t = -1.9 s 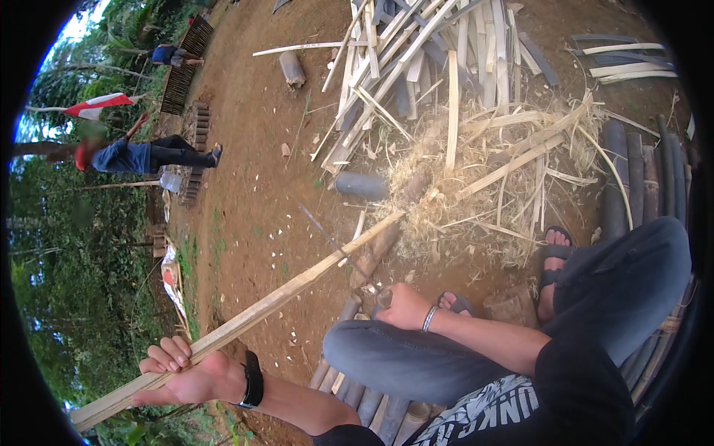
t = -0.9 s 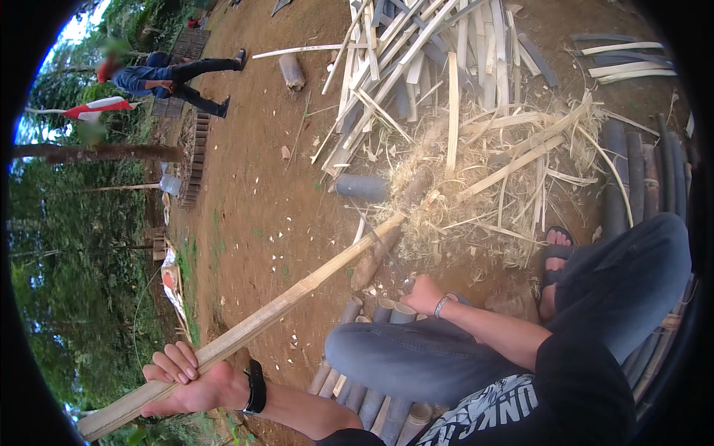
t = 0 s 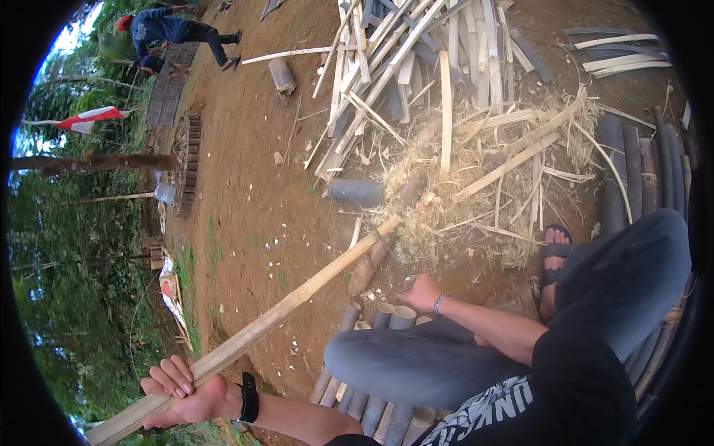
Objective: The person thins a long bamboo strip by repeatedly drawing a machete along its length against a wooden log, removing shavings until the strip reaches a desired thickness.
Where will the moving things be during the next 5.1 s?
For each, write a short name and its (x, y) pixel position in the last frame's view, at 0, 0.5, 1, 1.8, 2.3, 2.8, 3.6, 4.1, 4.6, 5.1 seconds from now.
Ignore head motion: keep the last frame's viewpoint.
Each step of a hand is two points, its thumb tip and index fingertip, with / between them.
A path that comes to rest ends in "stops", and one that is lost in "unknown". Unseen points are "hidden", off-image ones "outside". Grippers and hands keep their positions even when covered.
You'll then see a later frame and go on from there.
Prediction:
long pale bamboo strip: (263, 324) (268, 318) (269, 311) (270, 311) (270, 311) (269, 312) (263, 318) stops
machete: (383, 242) (354, 257) (364, 253) (361, 253) (390, 243) (406, 236) (350, 253) (360, 252) (368, 248) (370, 254)
left hand: (145, 421)/(171, 393) (147, 408)/(171, 386) (146, 396)/(169, 377) (150, 393)/(171, 373) unknown
right hand: (399, 301)/(412, 301) (395, 297)/(405, 294) (400, 291)/(409, 288) (402, 290)/(412, 288) (404, 288)/(414, 286) (413, 278)/(425, 275) (388, 294)/(399, 290) (399, 289)/(409, 289) (396, 292)/(404, 290) (400, 288)/(411, 287)

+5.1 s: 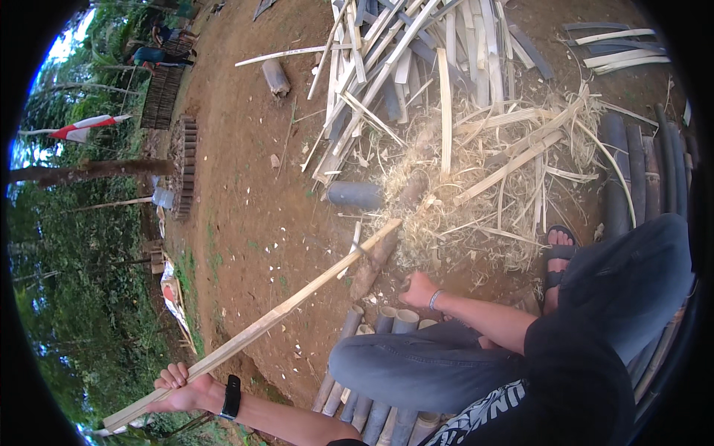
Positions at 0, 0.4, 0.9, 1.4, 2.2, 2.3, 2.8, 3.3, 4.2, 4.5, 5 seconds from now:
long pale bamboo strip: (261, 326) (265, 312) (263, 310) (224, 320) (234, 440) (259, 439) (284, 430) (264, 425) (219, 323) (216, 309) (212, 310)
machete: (371, 259) (415, 237) (398, 234) (395, 204) (326, 23) (320, 38) (320, 13) (304, 59) (290, 71) (302, 50) (302, 75)
left hand: (149, 406)/(170, 384) (141, 400)/(162, 378) (138, 390)/(160, 372) (129, 373)/(152, 358) outside outside outside outside (212, 305)/(224, 311) (206, 295)/(224, 300) (212, 292)/(232, 297)
right hand: (404, 292)/(415, 291) (414, 281)/(424, 281) (407, 285)/(417, 283) (412, 247)/(424, 245) (403, 130)/(438, 146) (397, 138)/(430, 154) (400, 124)/(430, 136) (392, 150)/(429, 165) (377, 153)/(406, 164) (390, 139)/(419, 150) (390, 152)/(419, 164)

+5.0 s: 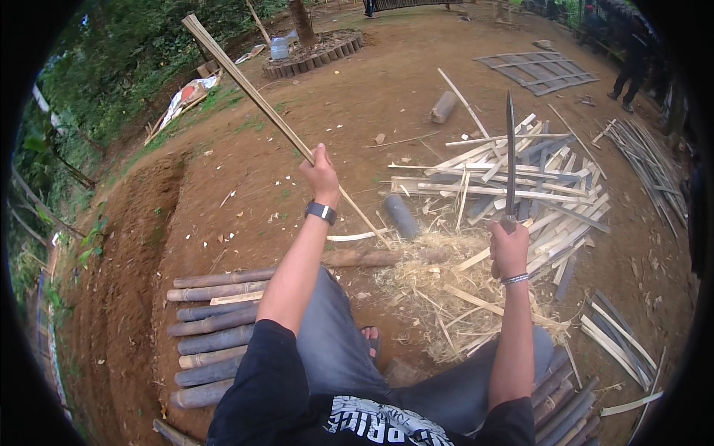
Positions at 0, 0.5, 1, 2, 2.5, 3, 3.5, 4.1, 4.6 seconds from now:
long pale bamboo strip: (301, 148) (299, 148) (299, 149) (300, 153) (292, 153) (288, 158) (290, 162) (301, 180) (310, 192)
machete: (511, 163) (505, 163) (496, 164) (458, 272) (457, 281) (455, 287) (461, 281) (383, 250) (385, 258)
left hand: (319, 143)/(323, 162) (318, 146)/(322, 165) (320, 150)/(325, 167) (320, 154)/(326, 174) (313, 157)/(321, 176) (310, 161)/(318, 182) (290, 161)/(306, 170) (269, 169)/(298, 175) (261, 167)/(290, 176)
right hand: (493, 222)/(496, 238) (488, 226)/(494, 244) (477, 229)/(480, 245) (455, 297)/(458, 301) (448, 312)/(452, 319) (451, 313)/(451, 318) (449, 310)/(450, 319) (387, 281)/(384, 296) (384, 287)/(384, 300)

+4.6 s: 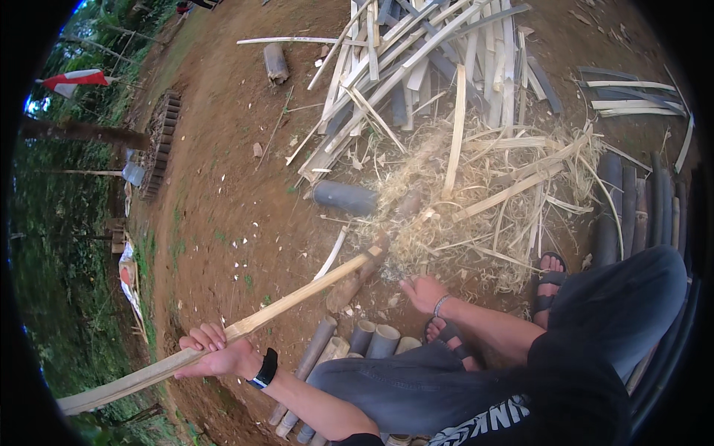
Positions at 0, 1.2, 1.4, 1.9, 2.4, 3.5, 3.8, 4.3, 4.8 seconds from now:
long pale bamboo strip: (232, 332) (318, 351) (323, 350) (325, 350) (304, 352) (235, 331) stops
machete: (374, 258) (374, 268) (395, 258) (388, 256) (376, 263) (347, 268) (381, 254) (342, 274) (382, 255)
left hand: (175, 376)/(200, 348) outside/(272, 421) outside/(279, 423) outside/(284, 425) outside/(260, 410) (173, 368)/(202, 356) (176, 366)/(206, 356) (176, 367)/(204, 360) (174, 371)/(202, 354)
right hand: (403, 284)/(415, 290) (410, 284)/(422, 289) (413, 279)/(425, 286) (414, 281)/(428, 289) (407, 289)/(420, 296) (384, 292)/(395, 299) (390, 282)/(402, 291) (376, 302)/(389, 305) (394, 278)/(406, 286)

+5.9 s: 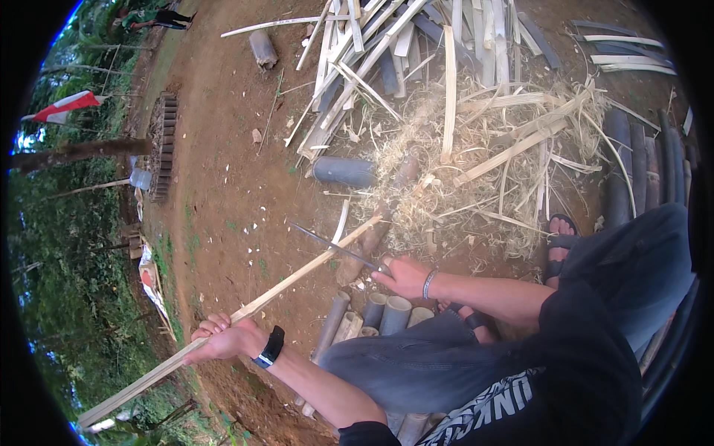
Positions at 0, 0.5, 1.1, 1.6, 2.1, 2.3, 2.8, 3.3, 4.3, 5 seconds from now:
long pale bamboo strip: (238, 317) (233, 312) (232, 320) (241, 311) (202, 338) (200, 341) (203, 330) (203, 332) (222, 316) (240, 315)
machete: (340, 250) (386, 229) (380, 235) (395, 233) (367, 254) (391, 240) (394, 237) (384, 237) (367, 234) (370, 250)
left hand: (186, 367)/(208, 338) (184, 362)/(207, 331) (188, 370)/(209, 337) (189, 362)/(215, 341) (192, 353)/(218, 336) (191, 352)/(217, 334) (193, 345)/(215, 327) (193, 350)/(215, 329) (184, 355)/(208, 330) (189, 356)/(214, 339)
right hand: (379, 268)/(398, 271) (395, 254)/(411, 257) (396, 263)/(408, 261) (403, 264)/(414, 262) (397, 280)/(400, 270) (407, 271)/(411, 260) (407, 272)/(411, 266) (398, 276)/(401, 266) stops

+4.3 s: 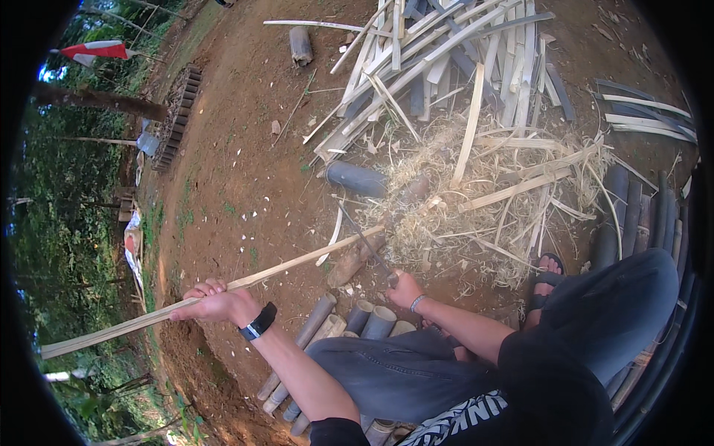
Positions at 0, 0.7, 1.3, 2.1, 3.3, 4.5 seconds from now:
long pale bamboo strip: (219, 290) (232, 295) (237, 297) (232, 293) (235, 285) (224, 278)
machete: (366, 243) (366, 259) (378, 256) (354, 256) (380, 245) (391, 238)
right hand: (387, 290)/(387, 279) (389, 291)/(388, 279) (393, 289)/(395, 281) (393, 292)/(394, 283) (386, 289)/(393, 279) (416, 276)/(424, 269)

